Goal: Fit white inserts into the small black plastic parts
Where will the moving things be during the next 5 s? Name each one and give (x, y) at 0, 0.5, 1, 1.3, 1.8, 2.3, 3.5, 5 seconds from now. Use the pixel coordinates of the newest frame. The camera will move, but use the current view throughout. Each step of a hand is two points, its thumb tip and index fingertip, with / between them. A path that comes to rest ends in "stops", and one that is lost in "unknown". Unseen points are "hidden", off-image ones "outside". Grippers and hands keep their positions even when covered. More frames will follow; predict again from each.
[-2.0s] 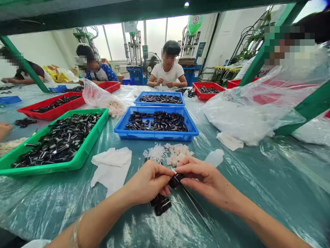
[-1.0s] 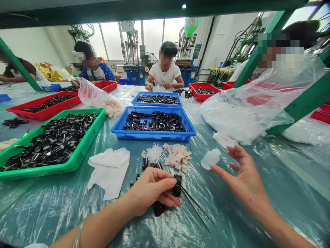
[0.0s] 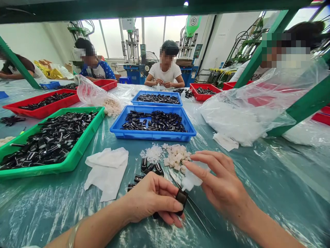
small black plastic part: (181, 201) (182, 205) (183, 208) (184, 209) (185, 209) (186, 210) (188, 213) (176, 184)
translucent squeeze bottle: (194, 176) (194, 182) (195, 185) (196, 187) (197, 188) (198, 188) (198, 187) (207, 158)
left hand: (187, 207)/(186, 208) (187, 212)/(187, 214) (188, 215)/(191, 218) (189, 217)/(191, 218) (191, 216)/(187, 215) (190, 219)/(188, 218) (193, 222)/(189, 222) (185, 195)/(183, 188)
right hand: (208, 170)/(186, 166) (204, 175)/(186, 172) (206, 181)/(187, 176) (206, 184)/(189, 178) (206, 183)/(190, 180) (208, 186)/(191, 180) (206, 182)/(190, 179) (199, 162)/(201, 155)

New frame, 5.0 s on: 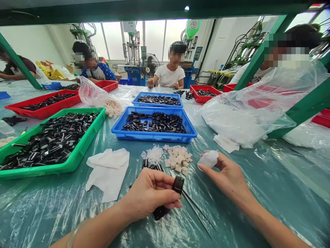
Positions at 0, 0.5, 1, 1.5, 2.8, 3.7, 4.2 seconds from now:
small black plastic part: (178, 185) (173, 177) (175, 180) (178, 184) (185, 196) (181, 196) (178, 185)
small white insert: hidden hidden (184, 166) (190, 177) (186, 187) (182, 181) (180, 178)
left hand: (187, 197)/(185, 189) (180, 186)/(178, 179) (182, 189)/(180, 182) (184, 192)/(184, 186) (192, 205)/(195, 199) (186, 206)/(192, 209) (184, 193)/(184, 190)
right hand: (201, 163)/(202, 156) (204, 159)/(215, 143) (187, 172)/(182, 170) (190, 178)/(193, 182) (188, 189)/(182, 183) (184, 195)/(178, 188) (188, 182)/(179, 174)

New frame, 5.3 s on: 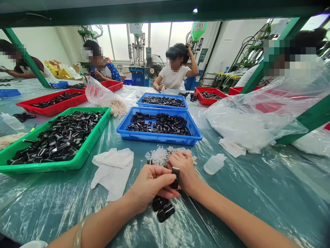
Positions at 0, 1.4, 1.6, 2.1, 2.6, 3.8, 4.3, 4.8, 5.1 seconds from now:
small black plastic part: (175, 177) (185, 191) (184, 192) (184, 190) (184, 191) hidden hidden hidden hidden
small black plastic part: (166, 213) (166, 213) (166, 213) (166, 213) (166, 213) (166, 213) (164, 215) (175, 201) (184, 196)
left hand: (179, 174)/(179, 181) (189, 197)/(189, 198) (188, 200)/(188, 205) (188, 197)/(189, 204) (188, 197)/(186, 212) unknown
right hand: (165, 165)/(168, 168) (190, 191)/(183, 182) (190, 193)/(182, 186) (188, 189)/(184, 187) (188, 190)/(186, 190) (182, 196)/(175, 187) (176, 213)/(167, 215) (184, 199)/(177, 203) (190, 188)/(183, 194)

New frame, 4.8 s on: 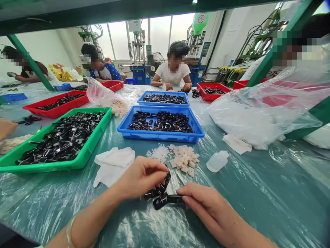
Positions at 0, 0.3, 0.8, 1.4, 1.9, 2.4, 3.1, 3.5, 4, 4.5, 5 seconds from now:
small black plastic part: (175, 199) (184, 195) (194, 205) (192, 209) (190, 213) (183, 190) (190, 207) stops
translucent squeeze bottle: (218, 161) (218, 161) (218, 161) (218, 161) (218, 161) (218, 160) (207, 182) (206, 185) (206, 185) (206, 187) (207, 189)
left hand: (166, 172)/(168, 174) (179, 192)/(181, 200) (186, 218)/(190, 233) (188, 203)/(189, 220) (195, 205)/(193, 216) (189, 194)/(189, 195) (194, 212)/(196, 220) (196, 217)/(197, 224) (195, 221)/(197, 224) (193, 220)/(196, 224) (191, 221)/(195, 225)
right hand: (185, 198)/(177, 201) (190, 186)/(183, 192) (194, 187)/(188, 198) (191, 191)/(182, 200) (191, 196)/(180, 195) (210, 163)/(212, 154) (221, 176)/(200, 169) (218, 178)/(199, 175) (217, 179)/(199, 176) (216, 179)/(199, 178) (217, 181)/(200, 180)

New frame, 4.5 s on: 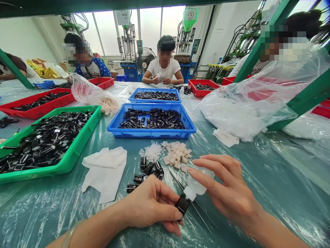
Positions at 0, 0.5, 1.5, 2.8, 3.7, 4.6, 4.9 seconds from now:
left hand: (185, 217)/(188, 221) (183, 218)/(187, 222) (181, 220)/(188, 223) (183, 225)/(185, 228) (181, 223)/(187, 228) (183, 227)/(186, 228) (187, 227)/(187, 223)
right hand: (206, 173)/(190, 174) (207, 175)/(192, 176) (209, 186)/(191, 180) (205, 177)/(190, 176) (206, 181)/(191, 178) (210, 183)/(192, 182) (210, 176)/(191, 176)

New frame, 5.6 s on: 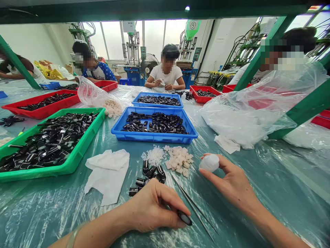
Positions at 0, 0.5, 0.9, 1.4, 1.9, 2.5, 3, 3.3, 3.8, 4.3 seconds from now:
small black plastic part: (185, 218) (185, 214) (185, 215) (185, 213) (165, 170) (149, 155) (154, 158) (156, 160) (171, 186) (180, 201)
translucent squeeze bottle: (209, 163) (206, 180) (204, 188) (203, 190) (211, 162) stops
left hand: (190, 229)/(197, 214) (188, 234)/(191, 229) (187, 233)/(189, 232) (186, 229)/(191, 229) (173, 179)/(172, 176) (158, 162)/(158, 162) (161, 165)/(161, 166) (163, 167)/(164, 168) (177, 194)/(179, 185) (185, 209)/(189, 198)
right hand: (203, 166)/(203, 158) (212, 175)/(199, 165) (215, 180)/(197, 178) (214, 189)/(194, 183) (203, 166)/(207, 164) (212, 161)/(220, 143) (187, 181)/(182, 179) (188, 180)/(184, 180) (193, 183)/(184, 181) (197, 196)/(191, 196)

